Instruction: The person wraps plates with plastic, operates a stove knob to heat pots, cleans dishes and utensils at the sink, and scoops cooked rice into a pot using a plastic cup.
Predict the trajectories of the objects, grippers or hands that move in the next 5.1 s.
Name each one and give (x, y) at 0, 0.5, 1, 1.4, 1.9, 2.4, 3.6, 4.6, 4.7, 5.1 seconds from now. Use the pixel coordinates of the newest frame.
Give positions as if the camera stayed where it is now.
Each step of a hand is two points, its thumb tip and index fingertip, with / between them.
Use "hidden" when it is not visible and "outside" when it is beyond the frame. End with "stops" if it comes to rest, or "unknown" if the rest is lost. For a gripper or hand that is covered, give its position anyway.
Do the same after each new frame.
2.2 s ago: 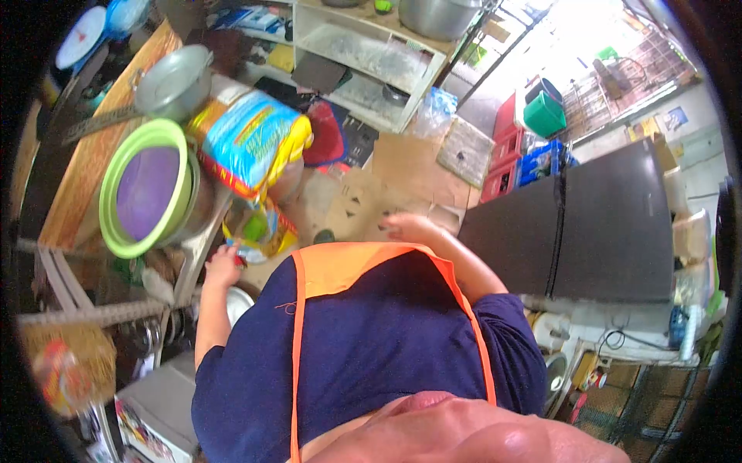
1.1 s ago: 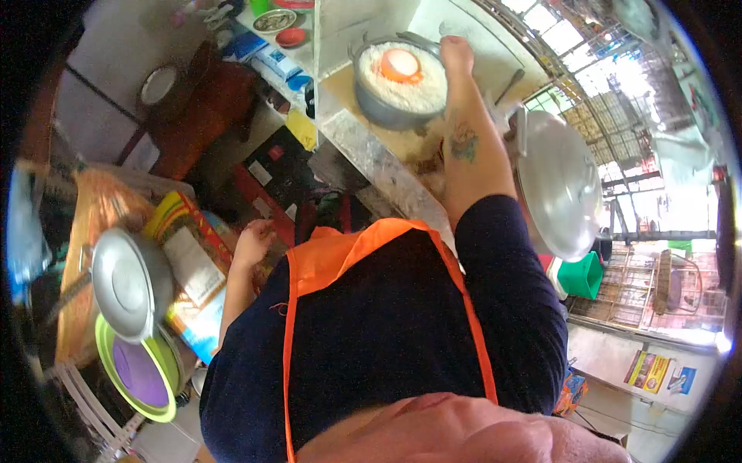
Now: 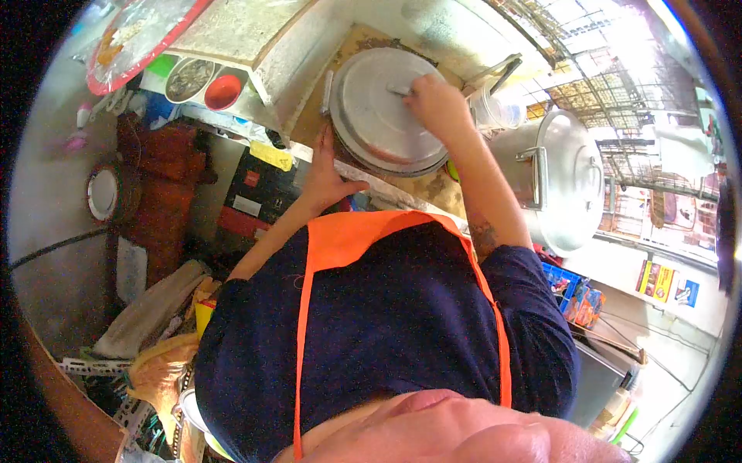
metal pot of rice with an orange scoop: (386, 125) (386, 123) (382, 96) (375, 90) (375, 90) (375, 90) hidden hidden hidden hidden
domed metal lid with a top handle: (391, 106) (396, 109) (406, 78) (406, 81) (406, 81) (406, 81) hidden hidden hidden hidden
small lime green cup: (452, 169) (452, 169) (452, 169) (452, 169) (468, 170) (489, 195) hidden hidden hidden hidden
smaller two-handled aluminum rice pot: (231, 391) (231, 391) (231, 391) (231, 391) (231, 391) (231, 391) (236, 397) (361, 414) (372, 419) (360, 462)
shiny dish-shaped aluminum lid: (192, 407) (192, 407) (192, 407) (192, 407) (192, 407) (192, 407) (209, 396) (358, 423) (371, 429) outside
left hand: (365, 183)/(328, 127) (375, 171)/(333, 122) (378, 134)/(352, 81) (365, 162)/(355, 150) (469, 166)/(466, 164) (463, 220)/(456, 217) (423, 392)/(423, 391) (404, 443)/(403, 440) (391, 451)/(389, 447) outside
right hand: (412, 96)/(424, 91) (443, 117)/(467, 100) (450, 86)/(476, 80) (460, 242)/(456, 238) (526, 272)/(522, 274) (541, 207)/(538, 213) (252, 416)/(247, 401) (396, 431)/(391, 419) (408, 435)/(405, 427) outside

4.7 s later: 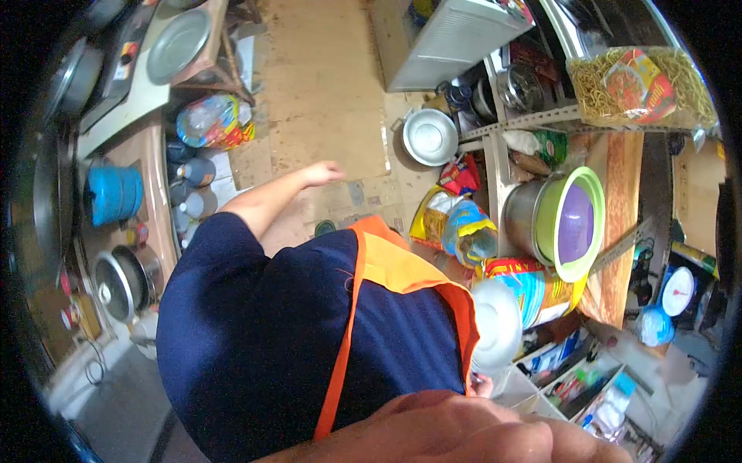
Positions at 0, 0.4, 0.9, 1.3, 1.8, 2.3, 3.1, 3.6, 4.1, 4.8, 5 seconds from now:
smaller two-handled aluminum rice pot: (487, 330) (425, 163) outside outside outside outside outside outside stops
shiny dish-shaped aluminum lid: (493, 326) (425, 148) outside outside outside outside outside outside hidden outside outside
larger dark-lined aluminum rice pot: hidden hidden outside outside outside outside (171, 6) outside outside outside outside
clump of rice with a browned crust: hidden hidden outside outside outside outside (177, 5) outside outside outside outside
left hand: (343, 180)/(342, 178) (394, 123)/(401, 117) outside outside outside outside (133, 6)/(128, 14) outside outside outside outside
right hand: (482, 374)/(476, 367) (448, 202)/(450, 194) outside outside outside outside outside outside unknown

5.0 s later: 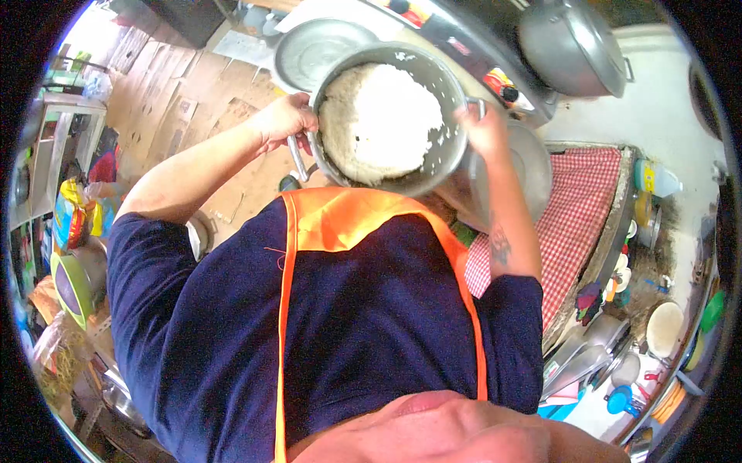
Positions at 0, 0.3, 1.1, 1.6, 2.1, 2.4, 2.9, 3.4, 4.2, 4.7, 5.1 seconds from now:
larger dark-lined aluminum rice pot: (386, 122) (264, 96) (156, 39) outside (203, 14) (227, 26) (232, 35) (236, 44) (240, 64) (248, 60) (252, 57)
clump of rice with a browned crust: (378, 123) (248, 96) (151, 56) (187, 17) (200, 17) (216, 27) (215, 39) (221, 53) (224, 58) (255, 41) (297, 61)
left hand: (314, 122)/(319, 113) (188, 122)/(198, 117) (135, 51)/(132, 45) outside/(166, 6) (187, 3)/(186, 8) (205, 14)/(202, 19) (212, 21)/(213, 21) (231, 20)/(234, 18) (248, 32)/(247, 34) (251, 25)/(249, 27) (252, 27)/(253, 27)
right hand: (459, 115)/(474, 107) (342, 51)/(352, 54) (168, 68)/(172, 46) (205, 15)/(232, 4) (222, 25)/(228, 17) (230, 49)/(227, 42) (231, 40)/(229, 34) (223, 57)/(232, 48) (261, 56)/(250, 53) (317, 39)/(310, 32) (336, 69)/(338, 70)

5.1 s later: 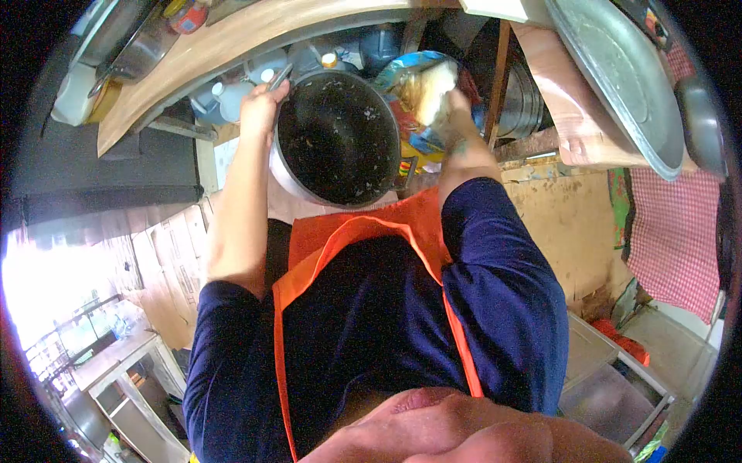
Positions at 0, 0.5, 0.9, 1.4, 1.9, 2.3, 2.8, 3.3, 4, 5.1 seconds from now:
larger dark-lined aluminum rice pot: (336, 139) (307, 134) (316, 122) (280, 148) (325, 127) (315, 126) (113, 139) hidden hidden hidden
clump of rice with a browned crust: (427, 93) (412, 88) (412, 88) (412, 88) (412, 88) (412, 88) hidden hidden hidden hidden
left hand: (288, 82)/(287, 84) (244, 104)/(244, 103) (244, 103)/(245, 98) (224, 106)/(226, 100) (275, 89)/(268, 79) (250, 101)/(241, 90) unknown
right hand: (444, 81)/(439, 81) (378, 76)/(378, 71) (263, 88)/(244, 94) (301, 102)/(279, 86) (281, 98)/(279, 105) (418, 85)/(419, 84) (499, 115)/(496, 122) unknown

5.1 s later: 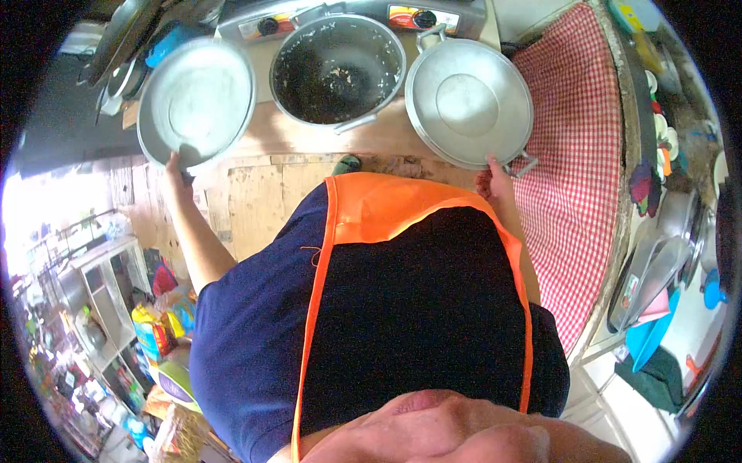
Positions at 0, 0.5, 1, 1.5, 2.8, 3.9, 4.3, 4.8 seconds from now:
shiny dish-shaped aluminum lid: (468, 103) (473, 108) (466, 115) (292, 33) (239, 89) hidden hidden hidden
dull gray plate-like aluminum lid: (196, 103) (328, 68) (341, 66) (336, 85) (336, 85) (336, 85) (336, 85) hidden
left hand: (177, 151)/(182, 149) (270, 77)/(276, 86) (297, 85)/(277, 85) (233, 69)/(243, 57) (238, 119)/(241, 116) (268, 112)/(276, 113) (454, 32)/(457, 36) outside
right hand: (492, 155)/(482, 171) (487, 157)/(479, 171) (504, 167)/(496, 169) (328, 81)/(328, 91) (626, 220)/(622, 218) (691, 129)/(689, 129) unknown

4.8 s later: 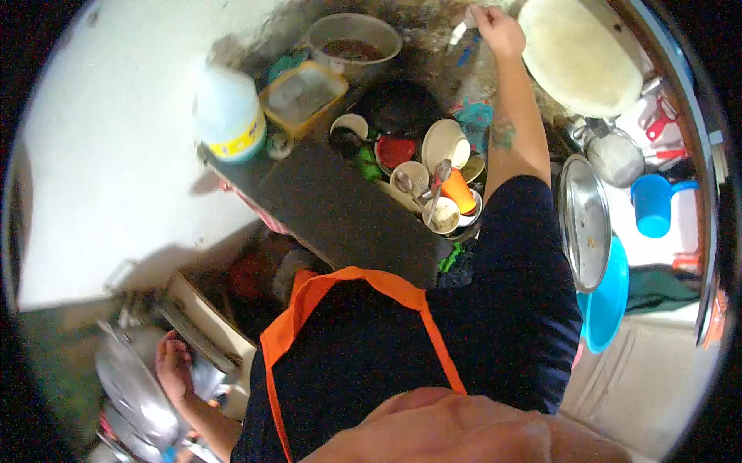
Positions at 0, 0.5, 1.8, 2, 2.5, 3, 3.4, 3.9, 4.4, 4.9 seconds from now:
white plastic faucet handle: (471, 17) (456, 18) (456, 18) (456, 18) outside outside outside stops
left hand: (171, 342)/(173, 333) (324, 76)/(336, 83) (427, 64)/(428, 66) (421, 73)/(416, 70) (361, 4)/outside (322, 59)/(341, 49) unknown
right hand: (473, 15)/(475, 16) (431, 47)/(429, 47) (439, 43)/(451, 49) outside outside outside unknown

